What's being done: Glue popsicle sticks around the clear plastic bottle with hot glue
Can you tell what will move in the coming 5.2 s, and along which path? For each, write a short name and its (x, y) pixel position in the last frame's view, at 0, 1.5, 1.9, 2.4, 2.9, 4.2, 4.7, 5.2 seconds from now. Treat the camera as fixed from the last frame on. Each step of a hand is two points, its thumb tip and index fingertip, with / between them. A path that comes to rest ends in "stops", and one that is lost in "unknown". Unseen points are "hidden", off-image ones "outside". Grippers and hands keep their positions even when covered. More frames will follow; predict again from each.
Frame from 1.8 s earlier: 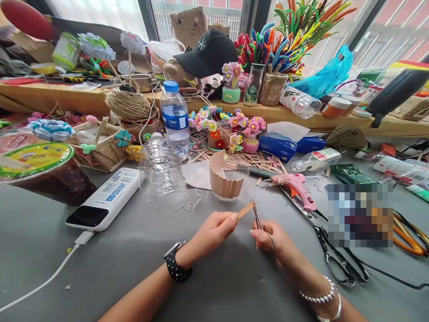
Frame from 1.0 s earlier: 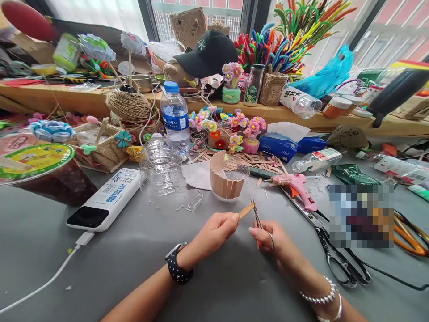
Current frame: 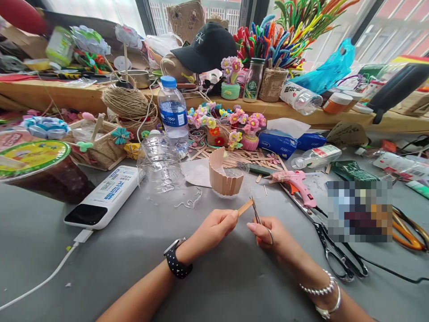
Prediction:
right hand: (247, 224)/(260, 240) (249, 227)/(255, 248) (244, 226)/(258, 239) (244, 225)/(258, 239) (245, 225)/(255, 238) (245, 223)/(257, 240) (245, 222)/(259, 240) (251, 226)/(261, 246)

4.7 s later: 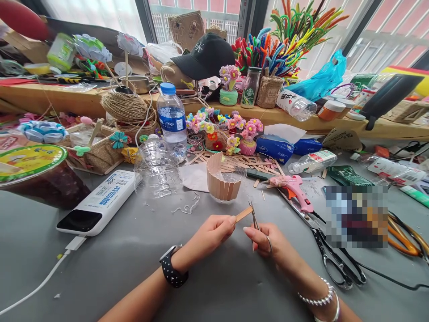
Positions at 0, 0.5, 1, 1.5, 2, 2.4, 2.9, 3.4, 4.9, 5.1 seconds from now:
small metal scissors: (256, 225) (258, 225) (261, 221) (270, 215) (272, 214) (269, 216) (266, 228) (269, 234) (256, 239) (255, 238)
wooden popsicle stick: (241, 216) (243, 217) (242, 215) (235, 204) (232, 203) (240, 209) (237, 214) (236, 218) (225, 215) (224, 215)
left hand: (237, 217)/(223, 236) (239, 219)/(223, 238) (237, 215)/(223, 235) (231, 208)/(237, 225) (226, 202)/(237, 214) (236, 211)/(236, 219) (236, 213)/(227, 227) (238, 216)/(231, 229) (228, 211)/(218, 224) (227, 209)/(218, 223)
right hand: (243, 228)/(257, 247) (249, 232)/(259, 253) (248, 225)/(263, 246) (257, 216)/(266, 237) (257, 219)/(268, 233) (259, 225)/(266, 242) (259, 244)/(271, 256) (260, 252)/(282, 254) (249, 253)/(260, 265) (247, 254)/(259, 264)

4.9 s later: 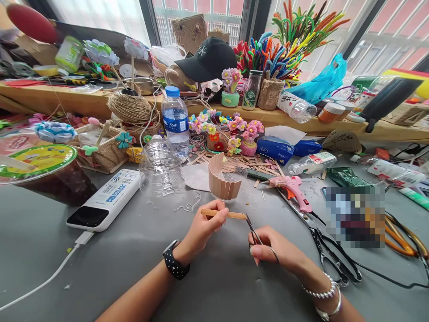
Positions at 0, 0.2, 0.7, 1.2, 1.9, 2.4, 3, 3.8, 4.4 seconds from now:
small metal scissors: (255, 236) (254, 235) (255, 233) (257, 222) (264, 215) (254, 223) stops
wooden popsicle stick: (225, 214) (225, 213) (225, 211) (227, 208) (233, 214) (238, 209) (240, 213) stops
left hand: (228, 209)/(218, 222) (227, 208)/(218, 221) (229, 205)/(223, 219) (229, 205)/(228, 217) (238, 216)/(243, 212) (236, 212)/(241, 204) (238, 215)/(240, 214) (239, 215)/(238, 220) (239, 217)/(238, 221)
right hand: (248, 249)/(258, 261) (246, 250)/(257, 261) (246, 244)/(262, 253) (245, 230)/(261, 246) (249, 224)/(256, 230) (255, 229)/(244, 248) (247, 236)/(248, 251) (250, 240)/(252, 252) (250, 239)/(254, 252)

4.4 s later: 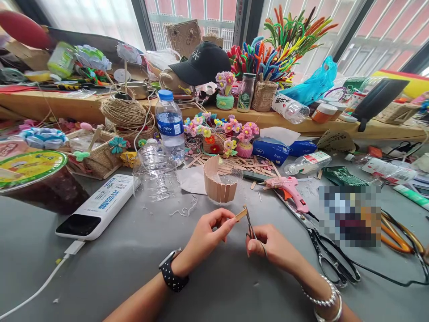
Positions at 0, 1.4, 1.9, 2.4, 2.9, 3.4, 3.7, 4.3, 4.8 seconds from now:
right hand: (247, 243)/(253, 256) (239, 235)/(255, 251) (248, 242)/(250, 256) (244, 241)/(254, 256) (238, 235)/(255, 251) (246, 238)/(248, 255) (243, 241)/(249, 257) (236, 236)/(253, 250) (239, 236)/(253, 253)

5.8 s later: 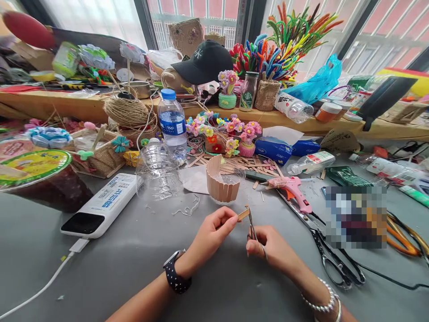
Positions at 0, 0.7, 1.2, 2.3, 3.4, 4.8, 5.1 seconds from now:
wooden popsicle stick: (241, 216) (239, 215) (241, 218) (235, 209) (239, 215) stops
left hand: (239, 217)/(236, 225) (238, 216)/(236, 224) (241, 218)/(239, 227) (233, 210)/(234, 222) (239, 219)/(228, 227) stops
right hand: (246, 243)/(254, 253) (237, 236)/(255, 248) (243, 241)/(255, 251) (239, 240)/(251, 246) (245, 242)/(258, 249) (248, 241)/(253, 252) (244, 236)/(259, 248)

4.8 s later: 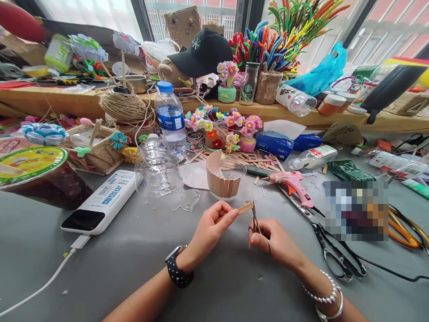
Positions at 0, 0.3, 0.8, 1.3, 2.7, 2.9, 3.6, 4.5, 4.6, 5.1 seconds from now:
small metal scissors: (255, 224) (256, 222) (253, 221) (258, 213) (279, 206) (275, 206) (267, 211) (259, 213) (258, 216) (270, 215)
wooden popsicle stick: (242, 210) (241, 209) (238, 209) (166, 201) (164, 181) stops
left hand: (237, 211)/(230, 220) (238, 211)/(230, 222) (234, 211)/(227, 220) (160, 205)/(162, 209) (251, 209)/(251, 210) (253, 210)/(251, 214) (197, 181)/(200, 172) (194, 191)/(201, 183) stops
right hand: (249, 236)/(254, 246) (245, 231)/(260, 243) (249, 236)/(255, 243) (251, 225)/(247, 238) (264, 206)/(261, 218) (261, 209)/(258, 222) (251, 216)/(252, 229) (245, 219)/(247, 233) (241, 225)/(248, 232) (254, 233)/(260, 232)

